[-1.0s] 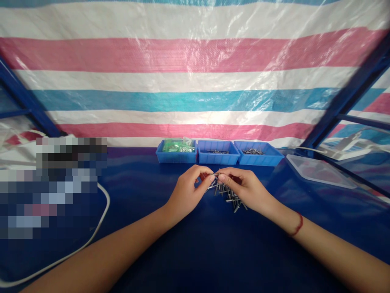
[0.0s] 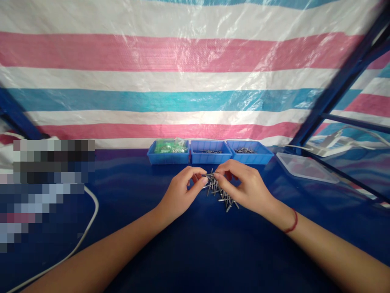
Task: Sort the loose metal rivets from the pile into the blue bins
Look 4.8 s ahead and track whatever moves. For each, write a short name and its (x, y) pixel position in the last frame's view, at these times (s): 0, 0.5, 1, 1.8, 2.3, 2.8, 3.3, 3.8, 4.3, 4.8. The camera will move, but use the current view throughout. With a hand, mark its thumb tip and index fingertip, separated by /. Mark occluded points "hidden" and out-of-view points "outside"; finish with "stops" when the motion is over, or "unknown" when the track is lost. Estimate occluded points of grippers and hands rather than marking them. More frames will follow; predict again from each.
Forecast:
silver metal rivet: (210, 174) (256, 141) hidden hidden hidden hidden hidden hidden hidden hidden
silver metal rivet: hidden (207, 184) (204, 177) (208, 177) (221, 155) (238, 151) hidden hidden hidden hidden
silver metal rivet: hidden hidden hidden hidden (208, 186) (207, 183) (207, 180) (207, 178) (211, 176) hidden
left hand: (205, 178)/(206, 175) (205, 188)/(205, 187) (201, 179)/(203, 180) (205, 181)/(206, 180) (204, 183)/(203, 178) (203, 183)/(204, 187) (205, 182)/(207, 179) (204, 180)/(205, 180) (203, 178)/(205, 179) (211, 190)/(215, 183)
right hand: (219, 175)/(218, 178) (260, 144)/(260, 142) (218, 176)/(214, 172) (214, 179)/(211, 180) (225, 160)/(223, 166) (240, 151)/(237, 153) (210, 183)/(204, 185) (209, 183)/(204, 185) (214, 178)/(209, 178) (240, 148)/(237, 149)

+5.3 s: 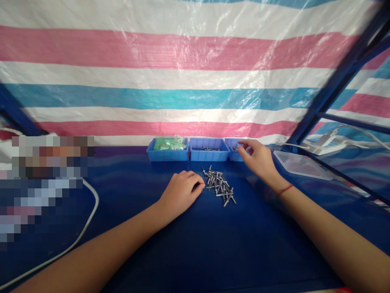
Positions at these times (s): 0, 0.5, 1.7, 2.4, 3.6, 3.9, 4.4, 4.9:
silver metal rivet: (205, 187) (206, 186) (200, 173) (242, 146) hidden hidden hidden hidden
left hand: (203, 184)/(204, 186) (205, 185)/(201, 186) (201, 175)/(202, 176) (209, 189)/(217, 179) (202, 176)/(203, 172) (201, 175)/(203, 174) (201, 174)/(203, 174) (200, 174)/(203, 170)
right hand: (239, 147)/(237, 144) (218, 167)/(213, 167) (209, 174)/(207, 175) (246, 144)/(244, 146) (207, 177)/(203, 179) (206, 177)/(202, 180) (207, 177)/(205, 179) (211, 171)/(212, 176)

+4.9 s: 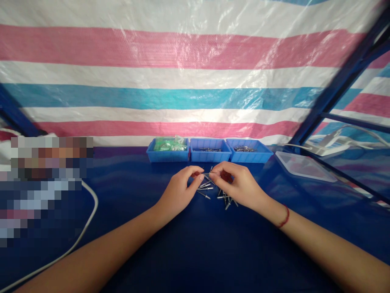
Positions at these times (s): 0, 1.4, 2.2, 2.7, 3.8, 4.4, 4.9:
left hand: (202, 176)/(204, 172) (201, 181)/(206, 179) (204, 181)/(203, 182) (202, 179)/(201, 178) (205, 181)/(206, 182) (206, 181)/(206, 177) (205, 179)/(207, 179)
right hand: (213, 174)/(214, 178) (210, 182)/(207, 182) (210, 179)/(208, 182) (209, 180)/(207, 183) (210, 185)/(204, 180) (208, 183)/(207, 187) (206, 184)/(206, 190)

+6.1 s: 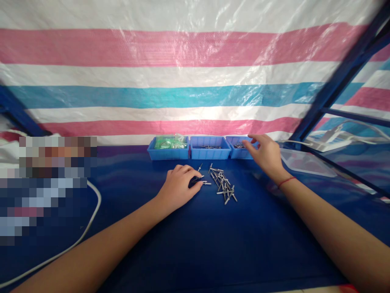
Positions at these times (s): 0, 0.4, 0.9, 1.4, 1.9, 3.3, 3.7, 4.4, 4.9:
silver metal rivet: hidden (200, 177) (203, 175) (204, 171) (205, 170) hidden hidden hidden hidden
silver metal rivet: hidden hidden hidden hidden hidden (209, 179) (208, 173) (205, 173) (208, 169)
left hand: (201, 182)/(201, 179) (198, 178)/(201, 176) (201, 175)/(205, 171) (200, 171)/(202, 171) (200, 171)/(202, 172) (204, 179)/(204, 182) (205, 176)/(204, 175) (201, 173)/(203, 174) (200, 171)/(203, 172)
right hand: (246, 140)/(247, 136) (232, 150)/(229, 148) (205, 181)/(201, 181) (205, 175)/(202, 178) (207, 174)/(204, 176) (223, 157)/(220, 157) (209, 176)/(203, 177) (208, 176)/(204, 178) (212, 170)/(209, 171)

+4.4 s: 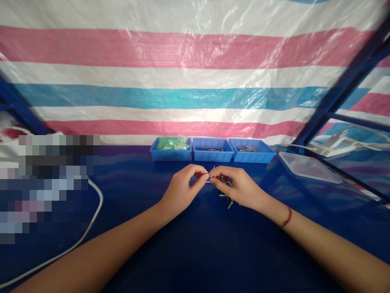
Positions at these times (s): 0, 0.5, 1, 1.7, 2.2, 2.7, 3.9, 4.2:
silver metal rivet: (210, 176) (212, 172) (252, 134) hidden hidden hidden hidden hidden
silver metal rivet: (208, 181) (208, 181) (208, 181) (210, 177) (209, 173) (209, 174) hidden hidden
silver metal rivet: hidden hidden hidden hidden hidden hidden (222, 193) (213, 186)
left hand: (206, 176)/(207, 177) (205, 174)/(207, 175) (204, 180)/(207, 178) (206, 177)/(208, 178) (206, 175)/(206, 173) (206, 174)/(206, 175) (219, 199)/(225, 199) (211, 186)/(215, 188)
right hand: (212, 180)/(208, 181) (217, 174)/(213, 174) (254, 138)/(252, 140) (213, 178)/(209, 175) (213, 176)/(208, 179) (211, 178)/(208, 181) (234, 154)/(231, 145) (230, 162)/(224, 160)

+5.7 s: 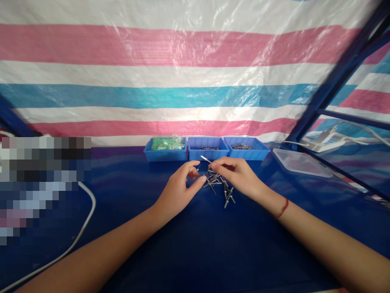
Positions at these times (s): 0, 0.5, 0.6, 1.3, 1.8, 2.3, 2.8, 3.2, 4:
silver metal rivet: (207, 160) (235, 147) hidden hidden hidden hidden hidden hidden hidden
silver metal rivet: hidden hidden hidden (203, 175) (204, 173) (207, 169) (213, 160) (253, 139) hidden
silver metal rivet: hidden hidden hidden hidden hidden hidden hidden (205, 184) (205, 176)
left hand: (202, 178)/(201, 166) (209, 190)/(213, 177) (206, 186)/(209, 178) (201, 178)/(204, 170) (201, 175)/(203, 174) (199, 173)/(202, 172) (201, 176)/(203, 167) (201, 183)/(203, 183) (201, 176)/(202, 178)
right hand: (214, 165)/(211, 168) (237, 144)/(235, 151) (232, 148)/(230, 153) (208, 179)/(202, 181) (206, 177)/(199, 178) (210, 170)/(207, 170) (222, 158)/(220, 160) (256, 141)/(256, 139) (207, 178)/(204, 179)

